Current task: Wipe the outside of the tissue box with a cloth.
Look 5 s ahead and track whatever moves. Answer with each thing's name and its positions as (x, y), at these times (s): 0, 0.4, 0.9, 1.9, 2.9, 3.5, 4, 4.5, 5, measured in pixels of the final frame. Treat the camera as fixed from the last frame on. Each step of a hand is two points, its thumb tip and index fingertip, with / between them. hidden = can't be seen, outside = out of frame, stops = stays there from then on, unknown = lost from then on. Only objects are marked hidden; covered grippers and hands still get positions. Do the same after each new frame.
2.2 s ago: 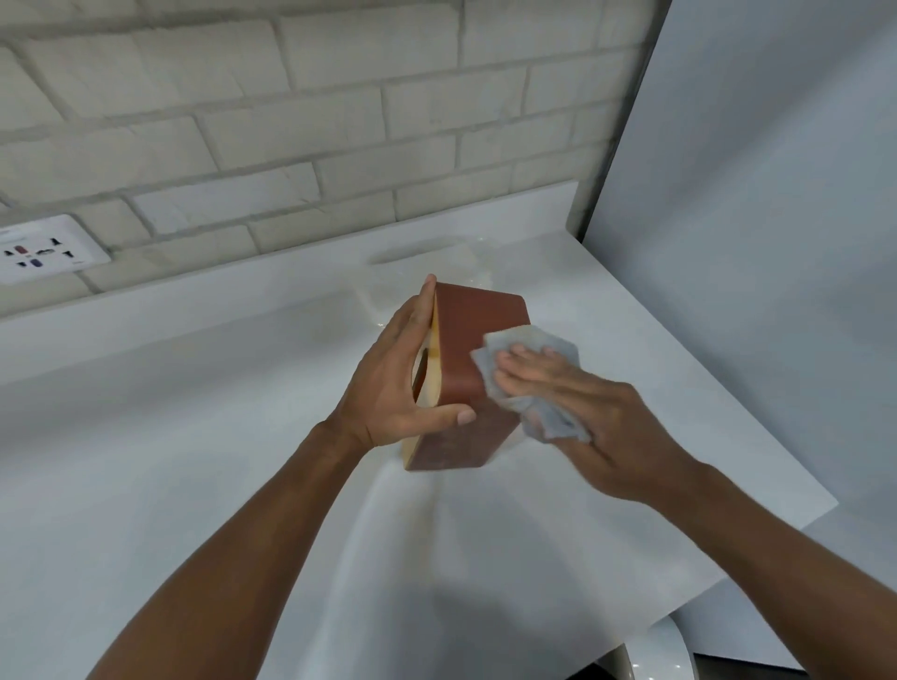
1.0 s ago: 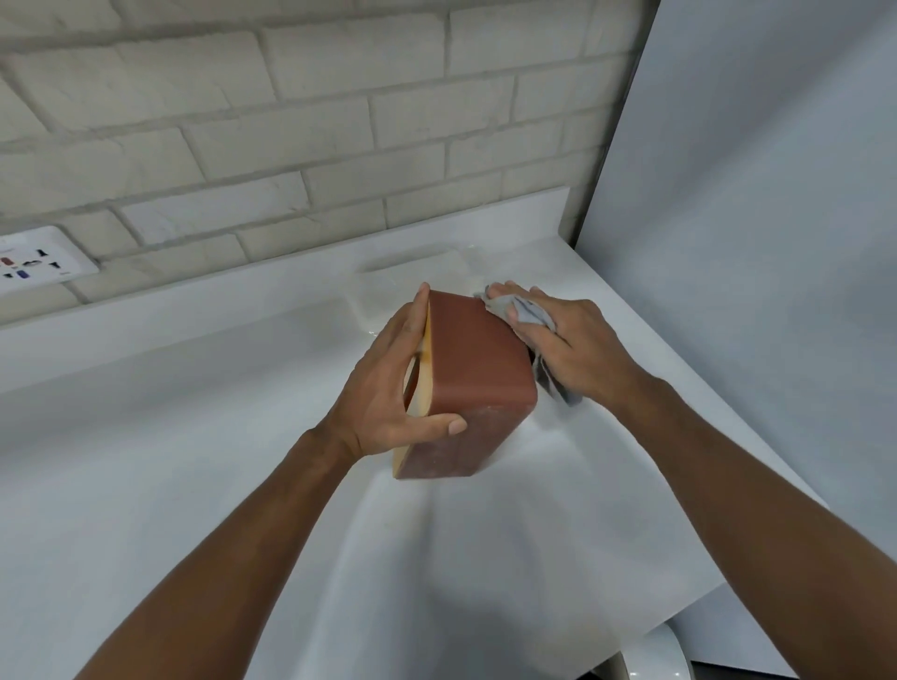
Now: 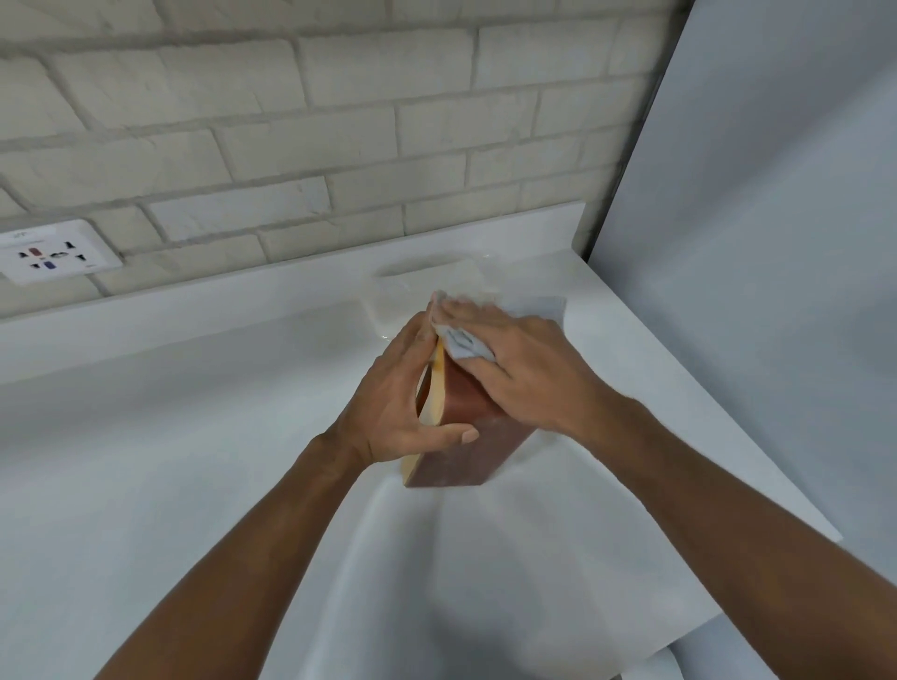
reddish-brown tissue box: (471, 407) (476, 394) (467, 403) (476, 420) (473, 428) (473, 432) (474, 432) (478, 430) (488, 429)
yellow slotted lid: (432, 393) (431, 393) (417, 389) (426, 445) (428, 449) (430, 448) (430, 444) (437, 444) (447, 439)
grey cloth: (484, 329) (521, 345) (611, 394) (545, 391) (509, 369) (499, 359) (501, 360) (516, 377) (517, 367)
left hand: (489, 425)/(453, 301) (481, 421)/(431, 288) (472, 387)/(419, 291) (440, 330)/(424, 307) (453, 350)/(436, 310) (459, 352)/(448, 309) (456, 351)/(445, 307) (465, 350)/(454, 306) (462, 335)/(467, 300)
right hand: (455, 343)/(435, 303) (514, 350)/(488, 314) (648, 340)/(627, 357) (546, 359)/(517, 374) (498, 382)/(502, 339) (482, 373)/(473, 336) (478, 384)/(462, 344) (505, 399)/(489, 359) (492, 390)/(482, 346)

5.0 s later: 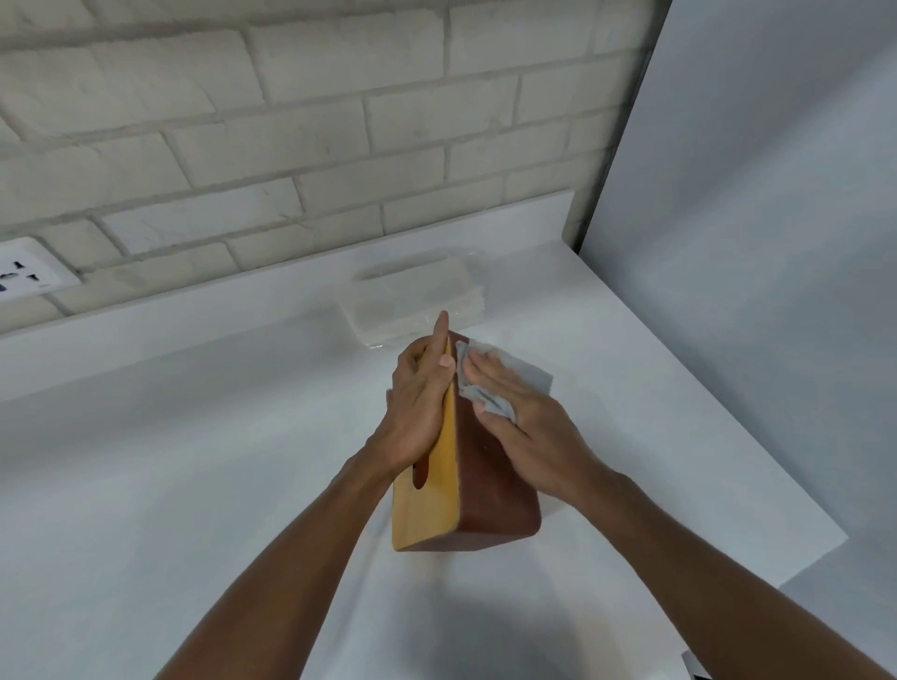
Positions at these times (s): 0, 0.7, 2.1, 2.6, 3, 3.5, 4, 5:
reddish-brown tissue box: (472, 447) (474, 446) (469, 438) (470, 436) (466, 434) (454, 439) (449, 440) (444, 430)
yellow slotted lid: (429, 460) (429, 447) (431, 455) (429, 456) (424, 456) (409, 456) (408, 459) (410, 450)
grey cloth: (502, 379) (495, 374) (508, 401) (515, 393) (511, 401) (462, 341) (478, 393) (490, 431)
left hand: (441, 348)/(445, 308) (459, 360)/(432, 319) (446, 339)/(441, 318) (445, 340)/(435, 310) (440, 341)/(432, 314) (431, 342)/(434, 316) (420, 347)/(417, 321) (428, 344)/(423, 326)
right hand: (475, 404)/(464, 356) (472, 389)/(464, 345) (500, 423)/(478, 380) (506, 396)/(495, 354) (507, 411)/(495, 366) (445, 348)/(433, 315) (456, 423)/(437, 385) (469, 465)/(451, 417)

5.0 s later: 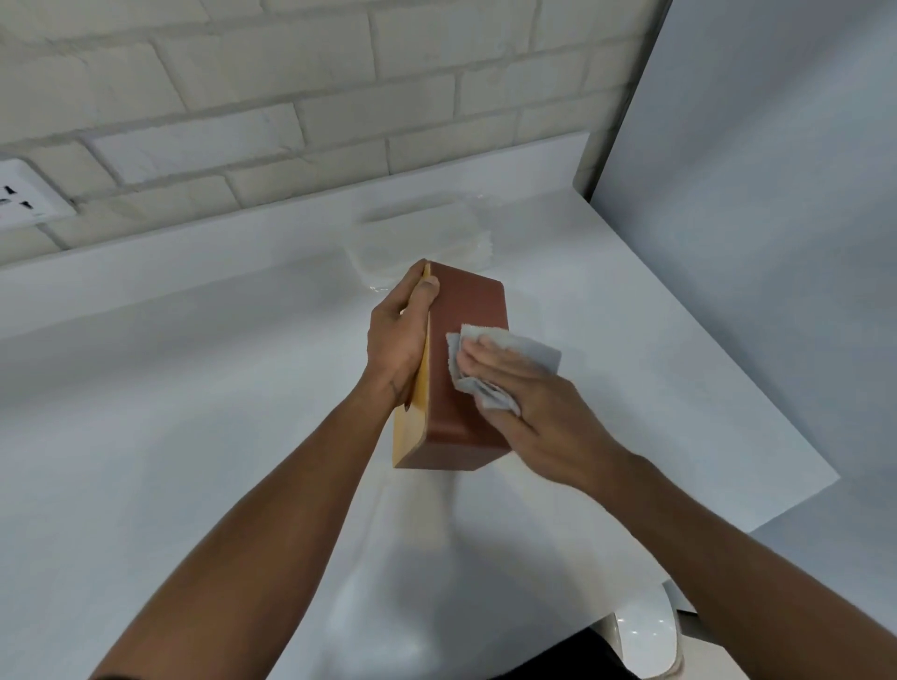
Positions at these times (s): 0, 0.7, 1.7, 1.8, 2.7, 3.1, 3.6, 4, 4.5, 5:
reddish-brown tissue box: (451, 367) (466, 364) (471, 363) (474, 353) (471, 381) (468, 380) (472, 359) (483, 363) (471, 360) (466, 359)
yellow slotted lid: (418, 387) (431, 362) (436, 361) (434, 359) (437, 361) (434, 360) (432, 357) (443, 359) (434, 356) (429, 355)
grey cloth: (499, 365) (517, 387) (521, 397) (505, 421) (510, 352) (504, 346) (532, 430) (540, 345) (521, 366) (510, 338)
left hand: (438, 279)/(431, 264) (462, 306)/(427, 277) (471, 298)/(437, 269) (469, 301)/(437, 270) (454, 291)/(440, 268) (449, 292)/(438, 268) (445, 296)/(433, 271) (462, 291)/(445, 266) (451, 296)/(440, 270) (442, 296)/(434, 269)
right hand: (478, 396)/(461, 351) (506, 413)/(492, 363) (508, 424)/(494, 375) (484, 461)/(465, 405) (481, 371)/(474, 324) (476, 367)/(465, 322) (529, 447)/(512, 401) (528, 327)/(524, 354) (509, 388)/(492, 342) (484, 364)/(477, 314)

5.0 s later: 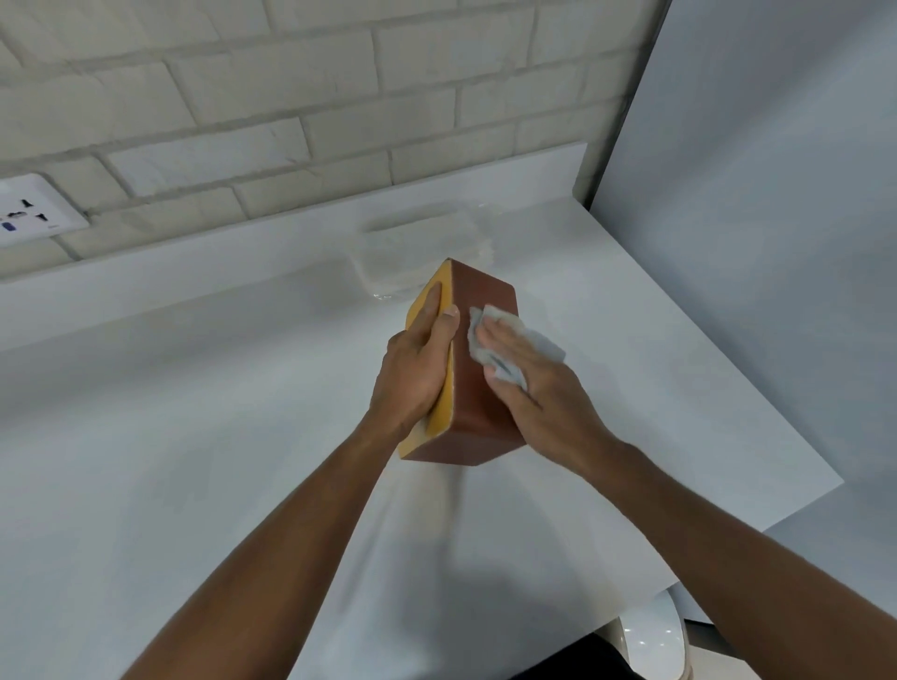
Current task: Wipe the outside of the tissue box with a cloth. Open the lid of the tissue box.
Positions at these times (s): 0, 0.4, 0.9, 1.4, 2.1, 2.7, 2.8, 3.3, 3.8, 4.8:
reddish-brown tissue box: (468, 365) (462, 363) (469, 358) (462, 360) (471, 466) (469, 431) (469, 431) (469, 431) (493, 411) (482, 410)
yellow slotted lid: (432, 360) (429, 356) (426, 357) (426, 357) (451, 423) (465, 416) (465, 416) (465, 416) (490, 396) (482, 395)
grey cloth: (512, 344) (497, 322) (475, 258) (532, 399) (560, 378) (328, 398) (291, 419) (237, 503) stops
left hand: (444, 303)/(436, 277) (441, 296)/(433, 273) (439, 301)/(427, 275) (449, 300)/(421, 274) (538, 439)/(494, 344) (354, 332)/(342, 315) (311, 347)/(315, 339) (409, 368)/(401, 335) (463, 384)/(462, 331) (348, 410)/(354, 397)
right hand: (486, 369)/(479, 320) (475, 361)/(466, 312) (464, 278)/(454, 249) (537, 376)/(515, 376) (570, 290)/(549, 297) (383, 336)/(389, 337) (345, 368)/(362, 364) (454, 344)/(450, 336) (516, 364)/(529, 309) (502, 372)/(508, 314)

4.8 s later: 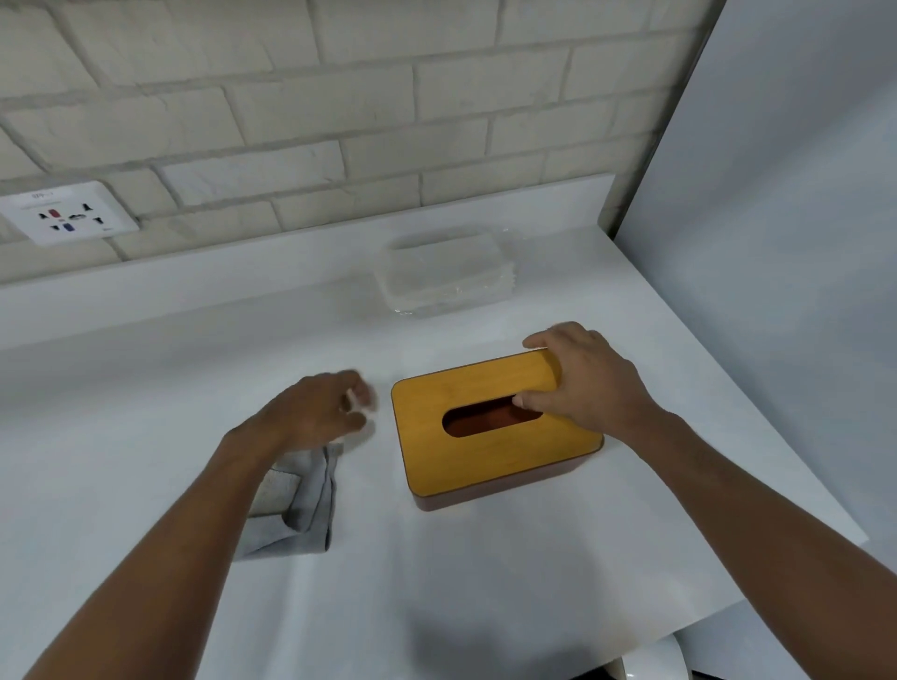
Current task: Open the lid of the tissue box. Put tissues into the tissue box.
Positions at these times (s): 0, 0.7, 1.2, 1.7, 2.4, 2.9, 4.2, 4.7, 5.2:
reddish-brown tissue box: (496, 432) (496, 432) (485, 429) (497, 453) (494, 436) stops
yellow slotted lid: (493, 416) (485, 415) (483, 411) (493, 404) (459, 320) (462, 346) (459, 366) stops
left hand: (361, 421)/(368, 408) (451, 527)/(420, 354) (454, 506)/(393, 349) (450, 524)/(385, 359) (399, 312)/(411, 317) (414, 343)/(386, 316) (399, 248)/(380, 277) (413, 292)/(396, 284) (422, 279)/(407, 262)
right hand: (514, 395)/(524, 339) (493, 400)/(477, 361) (475, 395)/(461, 350) (477, 385)/(461, 343) (547, 273)/(525, 294) (524, 340)/(523, 331) (535, 266)/(523, 265) (492, 259)/(505, 267) (498, 248)/(502, 273)

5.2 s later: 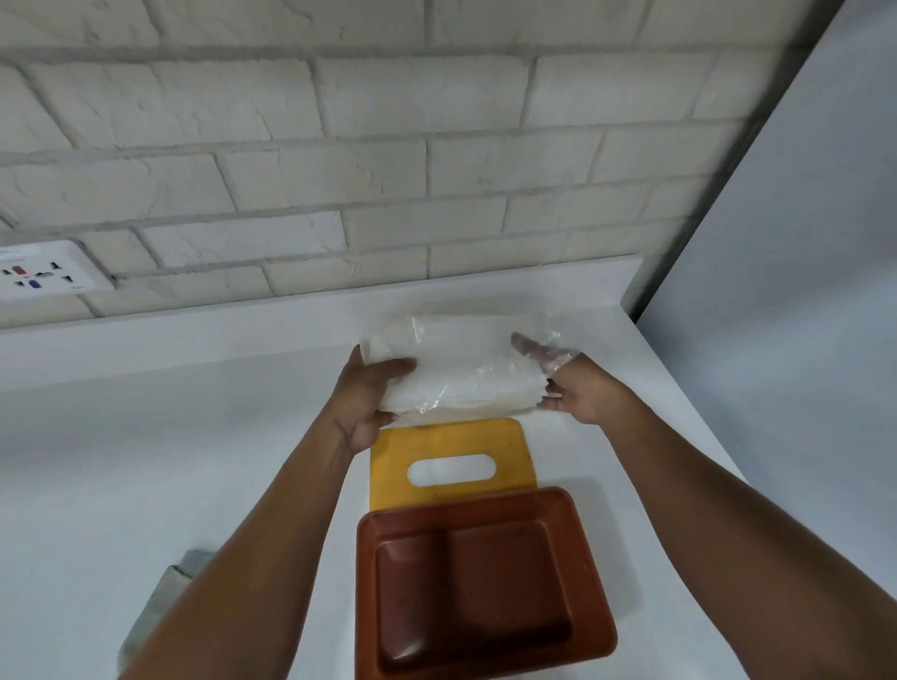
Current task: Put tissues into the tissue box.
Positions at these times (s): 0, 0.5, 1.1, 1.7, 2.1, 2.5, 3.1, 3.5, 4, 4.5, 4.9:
white tissues in clear plastic wrap: (460, 365) (449, 378) (446, 384) (439, 387) (433, 386) (433, 381) (446, 391) (458, 379) (460, 378) (466, 381) (464, 371)
left hand: (418, 367)/(404, 343) (401, 379)/(378, 355) (388, 373)/(384, 351) (384, 384)/(393, 365) (367, 377)/(382, 372) (380, 397)/(394, 394) (373, 359)/(392, 370) (391, 357)/(401, 371) (395, 364)/(394, 373) (423, 386)/(411, 363) (374, 341)/(371, 338)
right hand: (506, 341)/(510, 362) (477, 353)/(500, 352) (513, 369)/(489, 382) (509, 401)/(484, 389) (489, 380)/(477, 380) (492, 319)/(462, 371) (497, 377)/(489, 381) (520, 365)/(511, 377) (523, 368)/(515, 372) (500, 387)/(497, 384) (519, 403)/(513, 393)

